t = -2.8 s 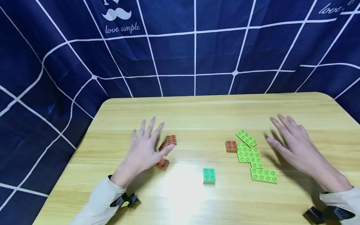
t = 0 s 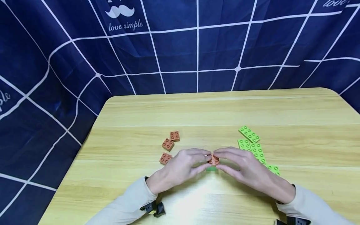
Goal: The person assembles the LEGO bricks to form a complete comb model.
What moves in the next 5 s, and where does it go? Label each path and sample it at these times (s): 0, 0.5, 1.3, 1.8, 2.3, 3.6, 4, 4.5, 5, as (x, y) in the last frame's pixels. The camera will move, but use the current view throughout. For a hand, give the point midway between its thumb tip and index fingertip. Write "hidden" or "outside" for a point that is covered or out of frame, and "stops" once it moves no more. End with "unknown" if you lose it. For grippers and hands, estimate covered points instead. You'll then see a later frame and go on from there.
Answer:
lime green flat plate: (271, 169) (271, 169) (271, 169) (269, 171) (267, 170) (242, 158) (227, 158) (222, 158) (221, 158)
right hand: (220, 163) (219, 164) (265, 165) (280, 173) (274, 172) (252, 161) (237, 160) (232, 160) (229, 160)

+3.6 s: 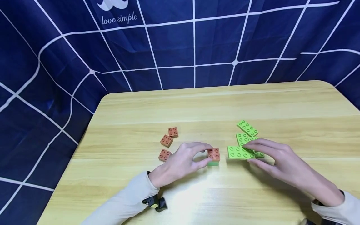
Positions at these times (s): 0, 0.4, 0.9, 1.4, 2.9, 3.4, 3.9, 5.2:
lime green flat plate: (241, 153) (226, 153) (221, 153) stops
brown square brick: (165, 155) (165, 155) (165, 155) (165, 155) hidden (162, 156) (164, 155) (193, 153)
left hand: (218, 156) (219, 154) (219, 158) (219, 159) (201, 155) (169, 159) (170, 158) (199, 155)
right hand: (251, 155) (236, 155) (231, 155) (228, 155) (224, 153) stops

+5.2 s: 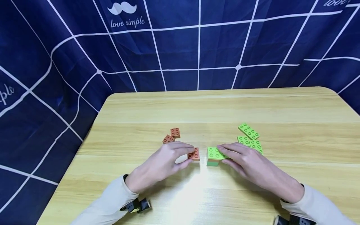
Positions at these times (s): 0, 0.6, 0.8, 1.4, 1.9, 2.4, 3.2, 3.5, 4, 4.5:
brown square brick: (193, 154) (203, 155) (207, 154) (214, 151) (213, 151) (212, 150) stops
left hand: (199, 157) (209, 158) (213, 157) (220, 155) (217, 158) (217, 156) stops
right hand: (225, 155) (224, 155) (225, 153) (223, 151) (222, 153) (221, 156) (255, 129) (255, 130) (257, 128) (255, 126)

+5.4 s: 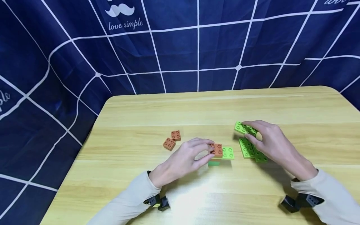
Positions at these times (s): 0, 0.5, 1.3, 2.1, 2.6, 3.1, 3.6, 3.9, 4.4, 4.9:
lime green flat plate: (246, 129) (241, 131) (227, 143) (223, 147) (223, 147) (222, 147) stops
brown square brick: (169, 144) (169, 144) (169, 144) (169, 144) (169, 144) (169, 144) (169, 143) (168, 144) (172, 145) (190, 139)
left hand: (218, 157) (219, 154) (217, 150) (220, 152) (219, 154) (219, 154) (178, 142) (177, 145) (178, 144) (195, 139)
right hand: (251, 130) (247, 132) (233, 145) (230, 151) stops

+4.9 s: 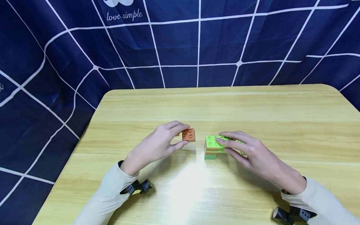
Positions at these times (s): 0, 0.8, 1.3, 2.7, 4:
brown square brick: (188, 135) (195, 134) (199, 136) (208, 138) (214, 137)
left hand: (194, 136) (200, 135) (205, 138) (213, 140) (216, 145)

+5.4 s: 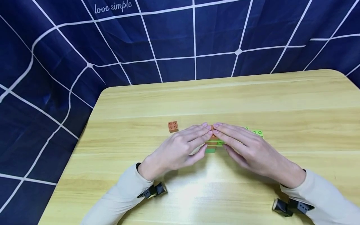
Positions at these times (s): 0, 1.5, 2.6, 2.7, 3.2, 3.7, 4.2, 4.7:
lime green flat plate: (258, 134) (258, 134) (265, 141) (265, 142) (263, 138) (255, 132) (239, 129) (226, 125)
right hand: (225, 140) (250, 137) (273, 143) (274, 142) (273, 138) (266, 131) (250, 128) (237, 123)

